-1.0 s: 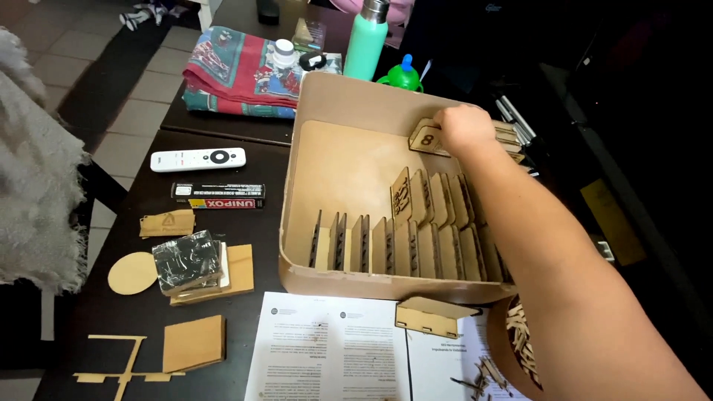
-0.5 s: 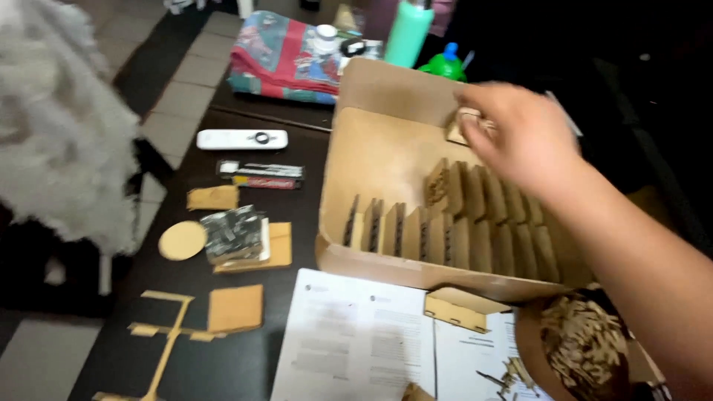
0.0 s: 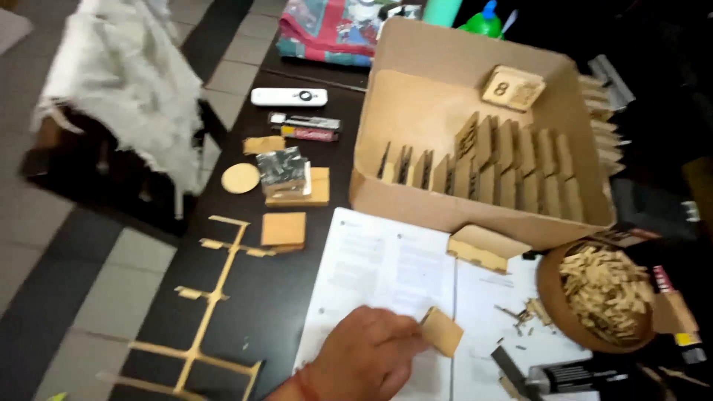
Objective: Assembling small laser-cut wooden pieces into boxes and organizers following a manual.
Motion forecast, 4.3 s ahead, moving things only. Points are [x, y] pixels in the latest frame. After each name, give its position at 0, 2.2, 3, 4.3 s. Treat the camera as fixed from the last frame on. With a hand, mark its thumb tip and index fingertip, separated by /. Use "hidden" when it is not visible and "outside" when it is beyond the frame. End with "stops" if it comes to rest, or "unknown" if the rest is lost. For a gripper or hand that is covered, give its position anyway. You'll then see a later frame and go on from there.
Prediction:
left hand: [406, 355]/[427, 346] [393, 363]/[391, 329] [394, 355]/[398, 333] [396, 358]/[401, 340]
right hand: outside/[415, 370] [580, 200]/[546, 160] [549, 194]/[513, 159] [501, 187]/[464, 160]

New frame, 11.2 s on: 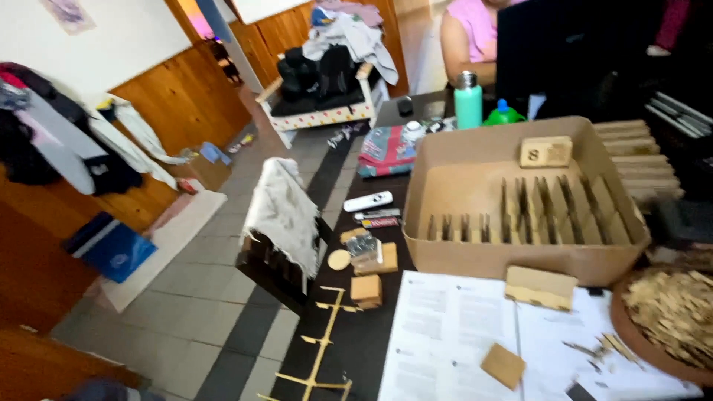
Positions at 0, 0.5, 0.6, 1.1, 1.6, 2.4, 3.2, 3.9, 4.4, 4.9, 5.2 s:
small square wooden tile: [504, 365] [504, 365] [504, 365] [504, 365] [512, 355] [646, 374] stops
wooden panel with tabs: [541, 281] [541, 281] [541, 281] [541, 281] [541, 281] [541, 281] [523, 311] outside [453, 386] outside outside
slotted wooden base strip: [538, 299] [538, 299] [538, 299] [538, 299] [538, 299] [538, 299] [553, 315] [489, 372] [476, 336] [468, 312] [490, 307]

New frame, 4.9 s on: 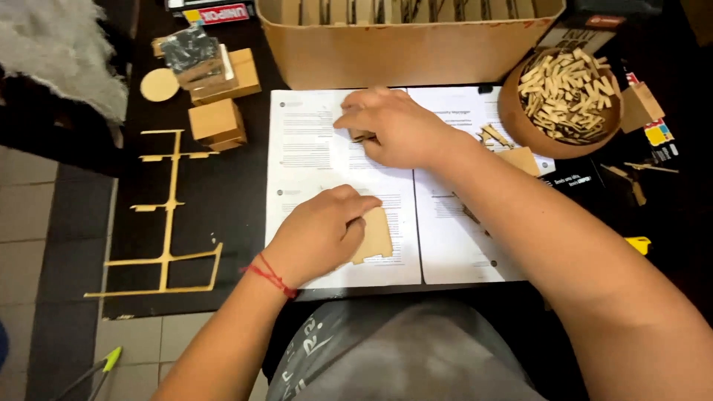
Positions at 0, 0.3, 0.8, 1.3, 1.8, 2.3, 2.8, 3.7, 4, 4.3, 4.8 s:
wooden panel with tabs: [371, 234] [373, 233] [368, 241] [398, 232] [393, 234] stops
slotted wooden base strip: [361, 135] [385, 124] stops
wooden letter M: hidden hidden hidden hidden hidden hidden [508, 156] [411, 177] [383, 183] [378, 188] [378, 188]
left hand: [356, 218]/[377, 204] [366, 253]/[367, 206] [357, 268]/[361, 224] [389, 241]/[397, 221] [455, 239]/[471, 216] [408, 248]/[421, 223] [446, 215]/[452, 180] [411, 230]/[410, 238] [377, 183]/[378, 176] [372, 190]/[364, 185] [361, 202]/[357, 190]
right hand: [368, 141]/[343, 130] [530, 77]/[516, 39] [562, 198]/[548, 184] [552, 208]/[540, 192] [637, 109]/[620, 97] [582, 105]/[574, 108] [541, 161]/[539, 160] [468, 239]/[459, 231] [638, 114]/[631, 117] [583, 115]/[567, 112] [586, 105]/[572, 105]

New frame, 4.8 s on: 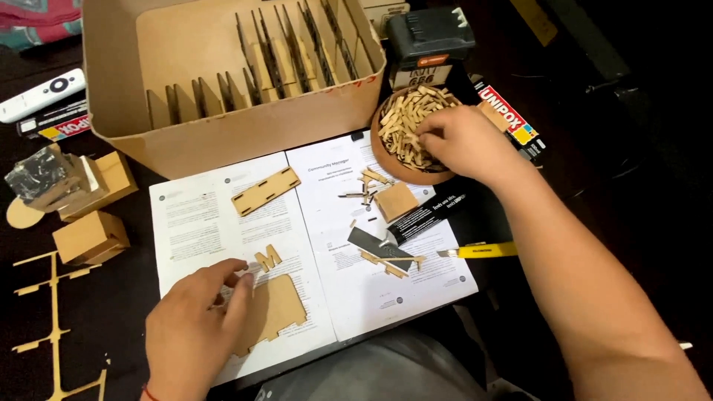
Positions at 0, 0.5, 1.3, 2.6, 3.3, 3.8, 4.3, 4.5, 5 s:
wooden letter K: hidden [306, 272] [279, 290] [243, 275] stops
left hand: [242, 282]/[240, 269] [269, 295]/[273, 269] [240, 309]/[250, 286] [232, 268]/[238, 264] [260, 317]/[264, 313] [261, 320]/[270, 315] [259, 325]/[264, 313] [261, 330]/[261, 317] [260, 331]/[264, 317]
right hand: [425, 138]/[418, 137] [317, 269]/[306, 249] [293, 303]/[279, 282] [455, 211]/[449, 198] [442, 135]/[447, 138] [438, 136]/[440, 133] [427, 139]/[425, 122] [425, 137]/[424, 131] [431, 124]/[428, 125]

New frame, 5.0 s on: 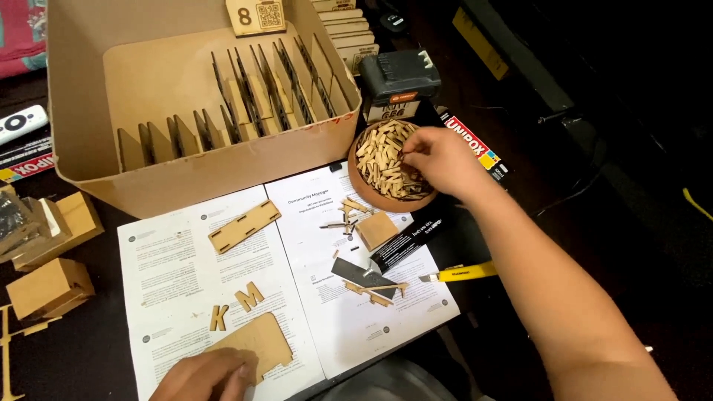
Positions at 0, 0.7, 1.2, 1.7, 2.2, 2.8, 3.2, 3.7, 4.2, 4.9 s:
small wooden "es" cutout: hidden [412, 150] [281, 281] [278, 294] stops
left hand: [244, 375]/[247, 360] [237, 369]/[247, 364] [213, 348]/[217, 350] [207, 369]/[213, 375] [212, 376]/[224, 372] [214, 380]/[223, 366] [207, 377]/[218, 370] [203, 374]/[216, 372] [206, 376]/[217, 378] [203, 380]/[212, 379]
right hand: [407, 157]/[405, 158] [414, 151]/[416, 145] [285, 280]/[280, 284] [285, 256]/[284, 260] [415, 164]/[405, 162] [426, 155]/[409, 161] [413, 173]/[413, 169] [420, 152]/[423, 161] [425, 162]/[419, 165] [386, 179]/[381, 177]

